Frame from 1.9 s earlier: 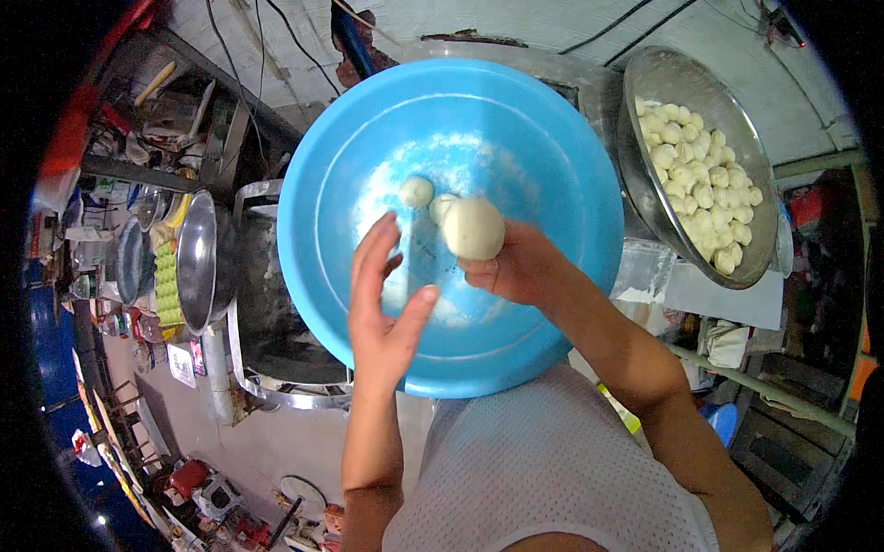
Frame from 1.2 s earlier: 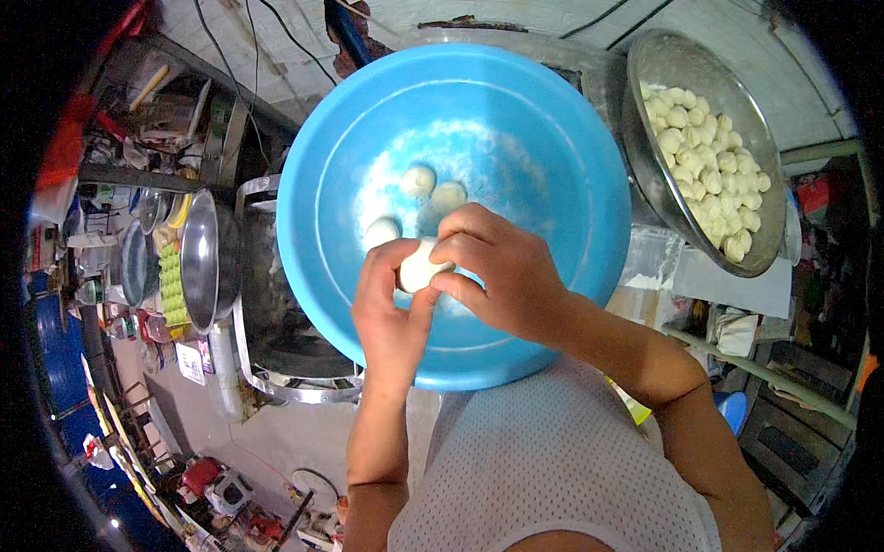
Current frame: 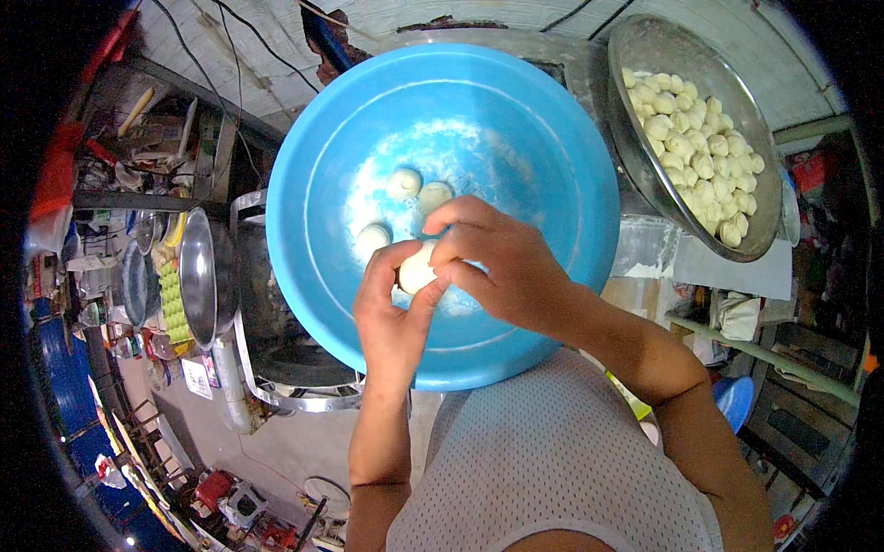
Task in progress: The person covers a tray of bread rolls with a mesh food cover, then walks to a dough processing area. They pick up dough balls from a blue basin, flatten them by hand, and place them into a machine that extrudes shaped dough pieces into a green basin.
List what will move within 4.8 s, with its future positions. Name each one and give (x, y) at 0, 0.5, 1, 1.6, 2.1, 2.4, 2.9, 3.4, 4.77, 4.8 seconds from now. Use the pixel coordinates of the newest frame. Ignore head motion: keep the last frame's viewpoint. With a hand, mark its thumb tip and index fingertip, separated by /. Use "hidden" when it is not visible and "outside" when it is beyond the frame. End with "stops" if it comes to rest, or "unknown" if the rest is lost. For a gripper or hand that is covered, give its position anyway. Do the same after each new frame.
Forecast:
white dough ball: (421, 268) (383, 253) (409, 250) (437, 249) (441, 244) (446, 249) (415, 250) (417, 258) stops
left hand: (447, 276)/(419, 252) (353, 246)/(380, 230) (377, 249)/(397, 229) (397, 249)/(421, 241) (437, 268)/(421, 252) (447, 275)/(427, 255) (399, 268)/(389, 252) (394, 271)/(387, 255) (408, 280)/(394, 261) (408, 280)/(394, 261)
right hand: (450, 264)/(452, 256) (637, 280)/(635, 281) (557, 274)/(563, 250) (462, 238)/(466, 237) (454, 233)/(459, 220) (465, 219)/(470, 229) (447, 237)/(447, 230) (455, 243)/(446, 244) (458, 261)/(462, 241) (458, 262)/(463, 241)

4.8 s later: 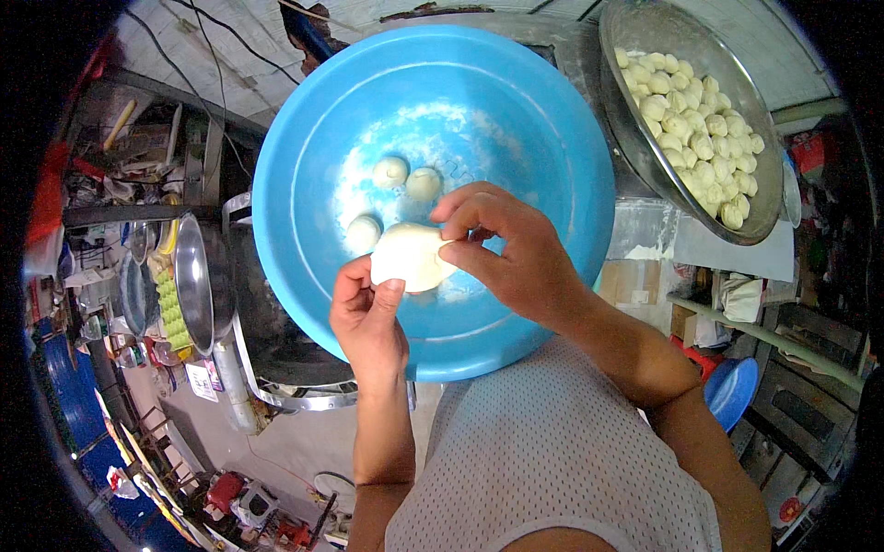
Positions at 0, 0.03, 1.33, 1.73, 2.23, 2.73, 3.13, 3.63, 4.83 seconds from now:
white dough ball: (412, 257) (413, 257) (502, 302) (530, 285) (597, 45) hidden hidden hidden hidden
white dough ball: (363, 232) (363, 232) (363, 232) (363, 232) (363, 232) (375, 226) (377, 203) (371, 220) (385, 239)
left hand: (398, 277)/(384, 257) (399, 277)/(384, 258) (478, 317)/(474, 291) (433, 307)/(424, 286) (345, 240)/(339, 209) (379, 237)/(370, 214) (377, 181)/(373, 196) (366, 196)/(368, 214) (405, 269)/(366, 250)
right hand: (449, 256)/(452, 235) (449, 256)/(452, 234) (529, 308)/(522, 259) (538, 252)/(537, 246) (604, 20)/(598, 26) (577, 21)/(575, 26) (431, 215)/(435, 184) (404, 230)/(409, 209) (642, 273)/(641, 272)

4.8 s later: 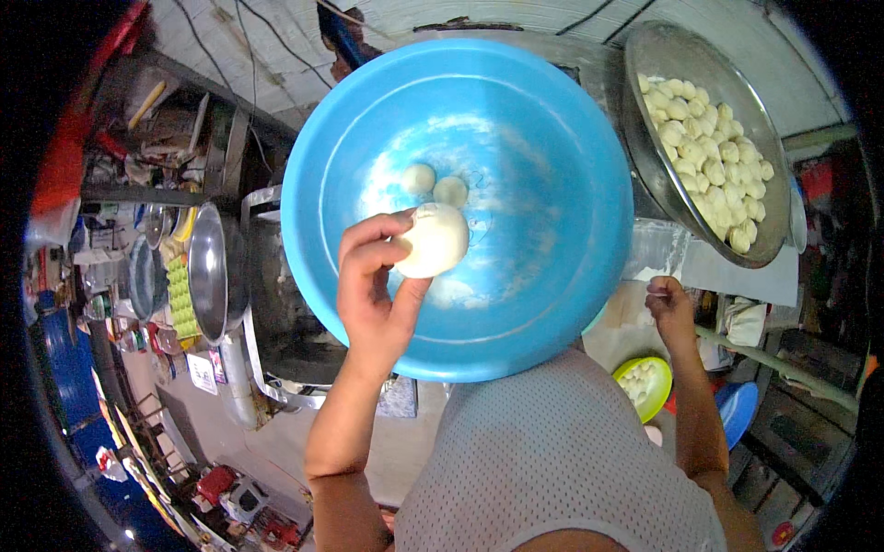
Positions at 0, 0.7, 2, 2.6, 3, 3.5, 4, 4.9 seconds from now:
white dough ball: (431, 239) (586, 166) hidden hidden hidden hidden hidden hidden
white dough ball: (417, 178) (417, 178) (396, 168) (407, 197) (407, 215) (467, 270) (456, 283) (607, 107)
white dough ball: (450, 192) (450, 192) (448, 173) (476, 180) (499, 191) (485, 209) (487, 215) hidden
left hand: (439, 271)/(405, 250) (466, 274)/(455, 237) (396, 161)/(395, 148) (378, 190)/(413, 172) (398, 218)/(406, 179) (469, 287)/(468, 200) (456, 297)/(451, 223) (334, 309)/(279, 293)
right hand: (652, 291)/(651, 290) (576, 161)/(571, 146) (451, 180)/(446, 153) (466, 214)/(455, 155) (476, 218)/(452, 180) (473, 196)/(462, 188) (476, 220)/(476, 196) (606, 101)/(599, 95)

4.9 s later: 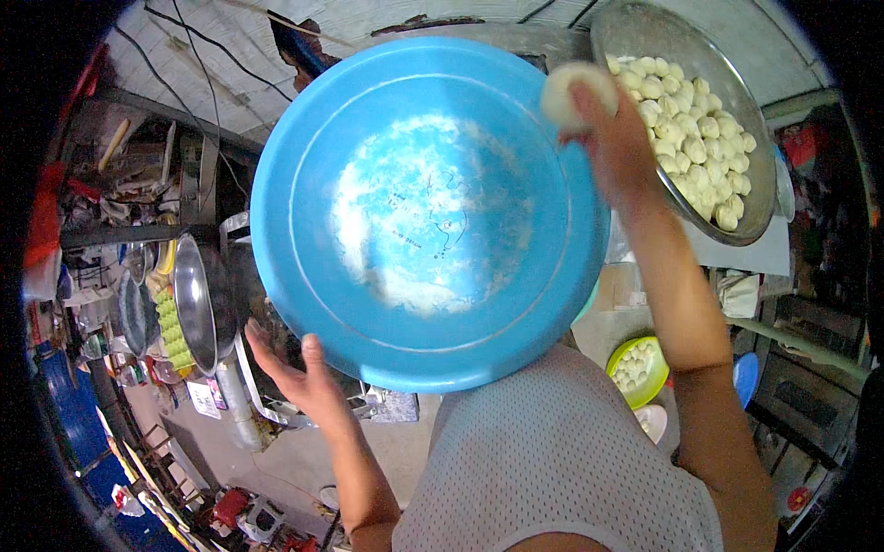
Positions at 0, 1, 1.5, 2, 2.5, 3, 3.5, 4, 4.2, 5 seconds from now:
large light-blue plastic basin: (430, 214) (369, 193) (394, 186) (429, 196) (483, 277) (558, 332) (522, 293) (516, 296) (516, 298) (526, 320)
left hand: (315, 334)/(260, 322) (276, 355)/(259, 328) (241, 371)/(217, 343) (280, 371)/(252, 343) (366, 458)/(323, 417) (422, 480)/(397, 450) (438, 455)/(418, 431) (445, 448)/(424, 429) (447, 450)/(425, 432) (468, 460)/(449, 445)
right hand: (574, 90)/(567, 83) (579, 183)/(596, 142) (612, 206)/(623, 170) (641, 234)/(652, 200) (667, 285)/(677, 253) (705, 330)/(714, 292) (564, 358)/(540, 355) (561, 341)/(543, 334) (564, 336)/(551, 324) (537, 324)/(545, 316)

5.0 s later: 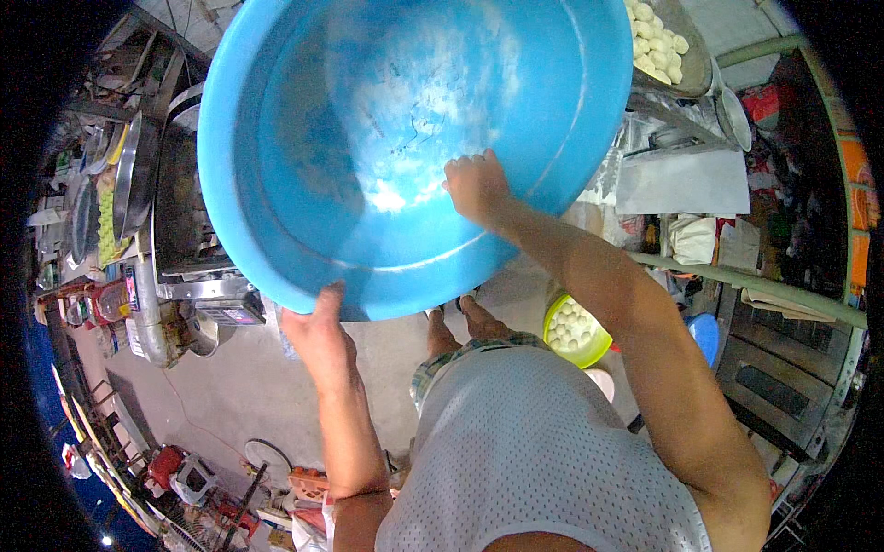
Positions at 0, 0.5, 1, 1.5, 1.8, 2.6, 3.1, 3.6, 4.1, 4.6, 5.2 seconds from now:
large light-blue plastic basin: (413, 117) (411, 119) (382, 126) (383, 132) (382, 133) (505, 202) (511, 180) (495, 192) (488, 187) (516, 194) (557, 193)
left hand: (336, 284)/(317, 265) (348, 279)/(331, 264) (354, 279)/(336, 267) (341, 268)/(324, 257) (331, 262)/(317, 249) (379, 259)/(373, 241) (417, 219)/(404, 205) (419, 207)/(414, 196) (412, 203)/(409, 197) (432, 190)/(430, 184) (446, 203)/(445, 192)
right hand: (448, 184)/(457, 177) (451, 180)/(455, 178) (542, 192)/(546, 199) (538, 203)/(544, 204) (538, 205)/(543, 208) (605, 238)/(609, 223) (584, 230)/(596, 217) (555, 224)/(563, 214) (544, 214)/(550, 207) (562, 219)/(567, 210) (599, 250)/(601, 245)

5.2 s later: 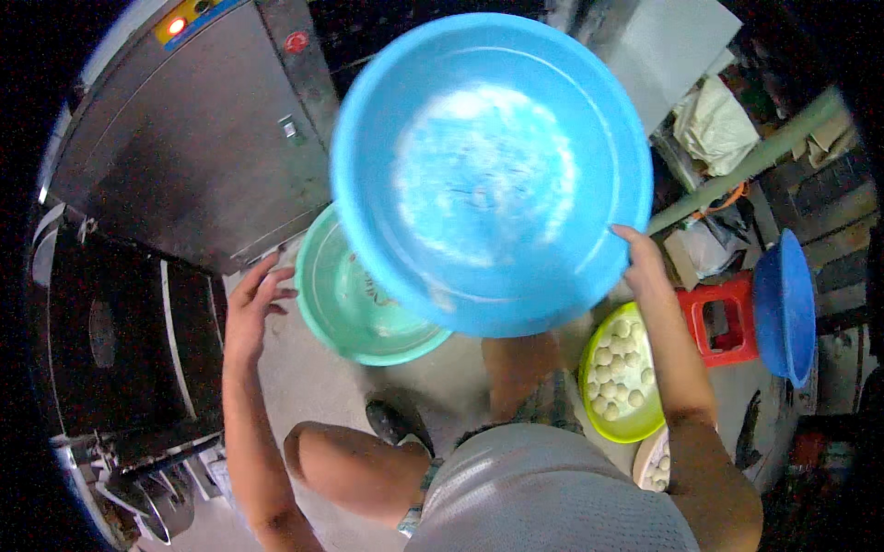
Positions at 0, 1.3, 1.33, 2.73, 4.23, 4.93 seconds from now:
large light-blue plastic basin: (490, 175) (542, 230) (576, 216) (546, 141) stops
right hand: (614, 227)/(610, 224) (592, 279)/(593, 286) (623, 268)/(623, 274) (479, 167)/(477, 171) (486, 228)/(484, 231) (481, 233)/(478, 237)

